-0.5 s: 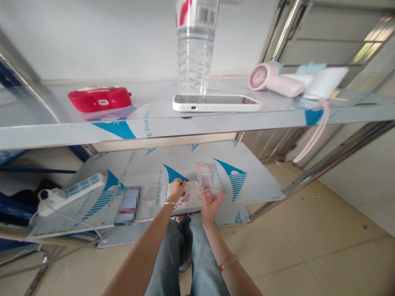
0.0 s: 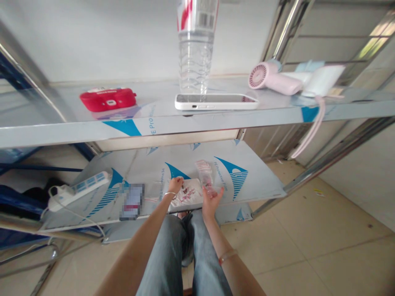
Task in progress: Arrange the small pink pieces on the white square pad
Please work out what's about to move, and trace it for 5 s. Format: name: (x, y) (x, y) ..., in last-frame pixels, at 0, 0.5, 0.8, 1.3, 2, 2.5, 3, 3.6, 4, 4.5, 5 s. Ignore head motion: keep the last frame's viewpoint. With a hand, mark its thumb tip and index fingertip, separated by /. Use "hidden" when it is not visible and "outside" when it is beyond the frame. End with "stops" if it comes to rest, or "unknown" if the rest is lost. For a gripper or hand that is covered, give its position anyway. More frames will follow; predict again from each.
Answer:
small clear plastic bag: (210, 192) (206, 191) (185, 203) (181, 199) (185, 192) stops
left hand: (182, 179)/(183, 185) (175, 182)/(178, 186) (184, 194)/(187, 195) (175, 192)/(178, 190) (185, 198)/(183, 198) (182, 195)/(181, 197) (184, 196)/(182, 196) (183, 196)/(182, 198) (184, 196)/(184, 198) stops
right hand: (204, 187)/(222, 187) (204, 189)/(207, 183) (185, 198)/(182, 193) (183, 203)/(180, 196) (190, 193)/(192, 192) (193, 193)/(194, 193) (193, 193)/(194, 193) (193, 193)/(194, 193) (192, 193)/(192, 193) (192, 193)/(193, 194) (188, 195)/(189, 196)

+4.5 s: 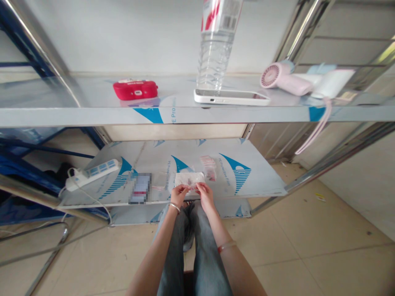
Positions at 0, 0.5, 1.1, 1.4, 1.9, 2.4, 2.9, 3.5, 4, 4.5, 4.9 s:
small clear plastic bag: (192, 183) (191, 183) (190, 186) (189, 186) (189, 186) (189, 186) (186, 185) (172, 181) (165, 183) stops
left hand: (190, 187)/(190, 190) (190, 187)/(191, 188) (190, 188)/(190, 190) (189, 188)/(189, 189) (190, 187)/(191, 189) (190, 187)/(190, 189) (184, 185)/(184, 187) (169, 184)/(169, 182) (159, 186)/(154, 180) (161, 189)/(154, 185) (161, 190)/(155, 186)
right hand: (197, 184)/(197, 185) (193, 185)/(194, 187) (192, 187)/(191, 188) (191, 187)/(190, 188) (191, 187)/(191, 188) (191, 187)/(192, 188) (190, 187)/(187, 187) (176, 184)/(174, 185) (166, 186)/(168, 186) (169, 187)/(168, 183) (167, 189)/(166, 186)

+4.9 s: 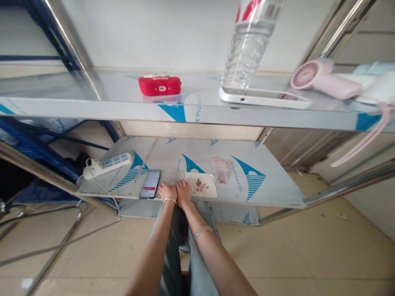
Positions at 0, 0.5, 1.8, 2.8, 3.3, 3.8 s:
clear bag of pink pieces: (221, 170) (221, 170) (221, 169) (225, 182) (221, 177) (207, 182)
left hand: (170, 187)/(164, 183) (176, 185)/(172, 180) (185, 184)/(184, 180) (191, 184)/(192, 181) (207, 172)/(205, 171) (202, 179)/(200, 182)
right hand: (176, 188)/(175, 184) (193, 186)/(190, 178) (216, 173)/(216, 169) (231, 186)/(234, 181) (226, 172)/(223, 172) (206, 177)/(203, 175)

